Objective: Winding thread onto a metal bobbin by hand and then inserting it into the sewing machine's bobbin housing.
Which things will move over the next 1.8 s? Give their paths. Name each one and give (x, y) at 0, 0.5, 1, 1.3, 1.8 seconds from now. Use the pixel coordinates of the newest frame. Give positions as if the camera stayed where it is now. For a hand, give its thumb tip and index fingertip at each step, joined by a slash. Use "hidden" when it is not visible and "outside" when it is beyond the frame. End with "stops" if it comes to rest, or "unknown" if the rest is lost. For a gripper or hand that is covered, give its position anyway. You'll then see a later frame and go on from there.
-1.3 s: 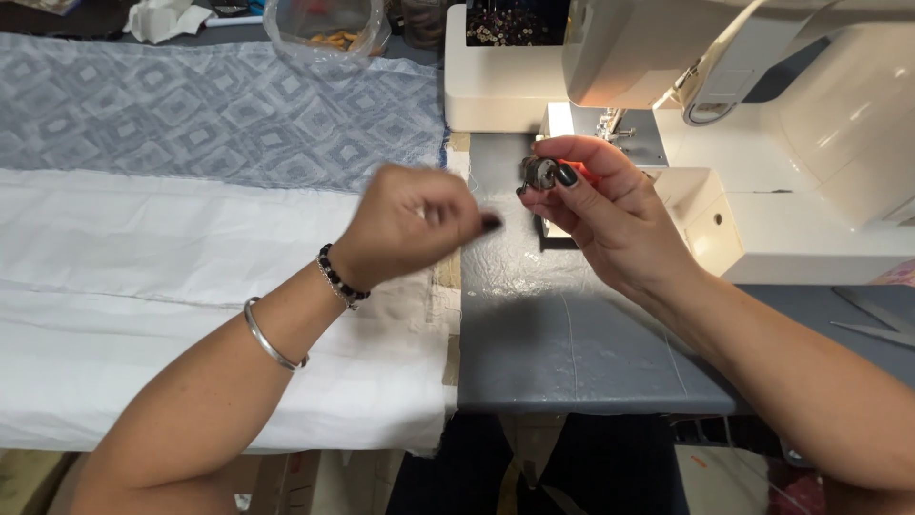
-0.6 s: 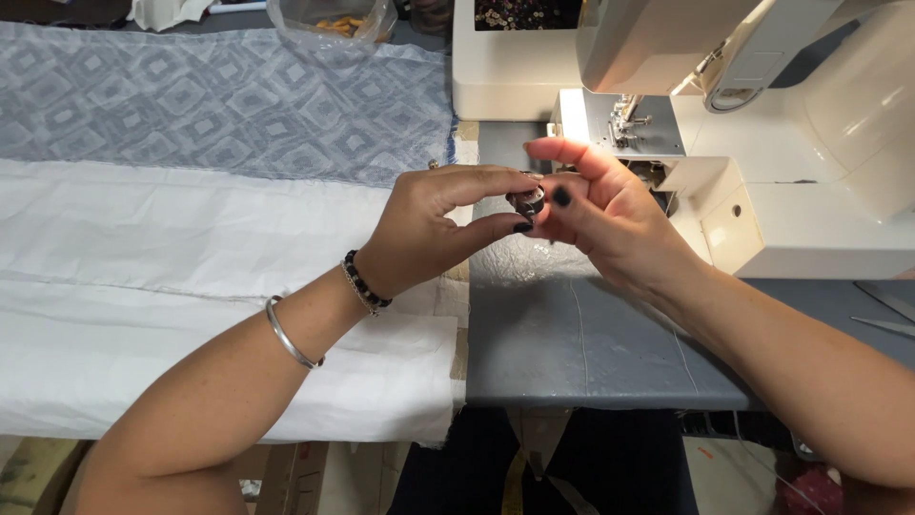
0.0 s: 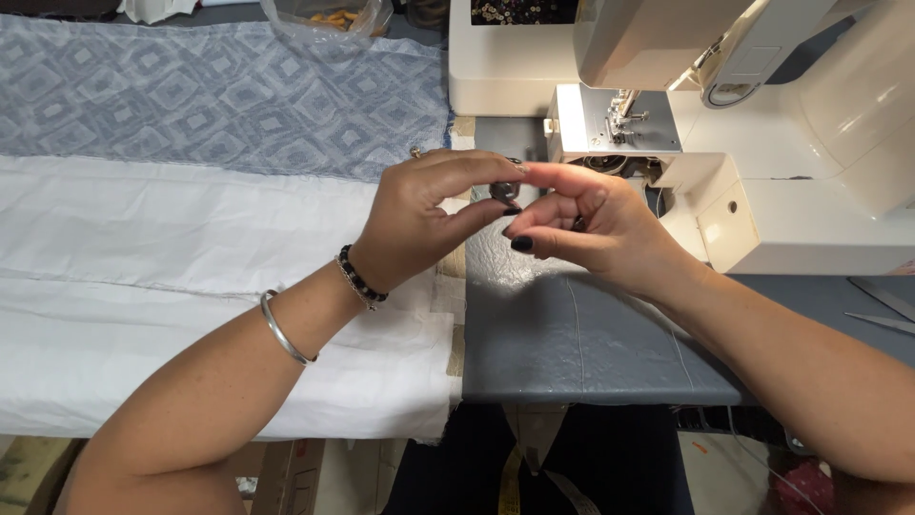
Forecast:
metal bobbin case with bobbin: (505, 189) (489, 181) (484, 163) (488, 163) (441, 75)
left hand: (510, 208)/(521, 173) (496, 190)/(500, 159) (487, 176)/(495, 146) (484, 173)/(495, 146) (463, 89)/(458, 55)
right hand: (523, 239)/(513, 166) (531, 215)/(510, 204) (552, 195)/(529, 190) (533, 230)/(511, 230) outside

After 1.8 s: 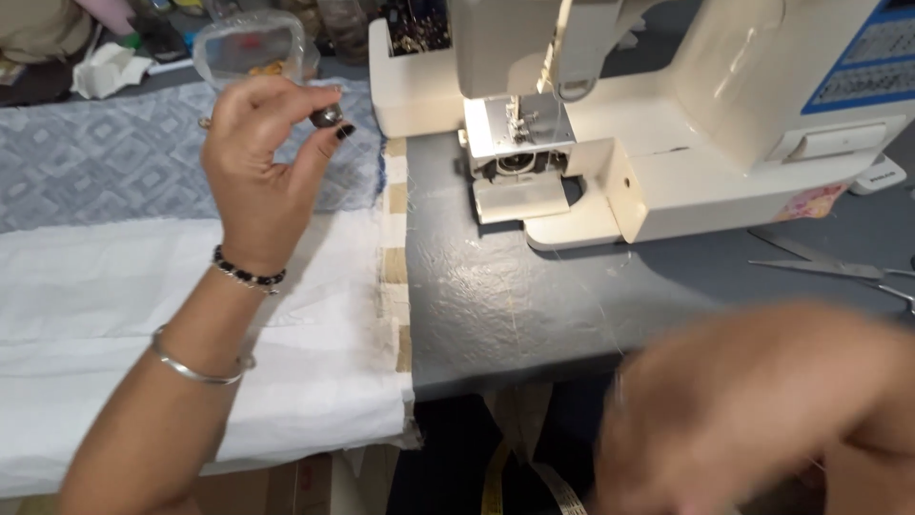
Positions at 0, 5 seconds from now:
left hand: (350, 124)/(339, 98) (510, 176)/(501, 109)

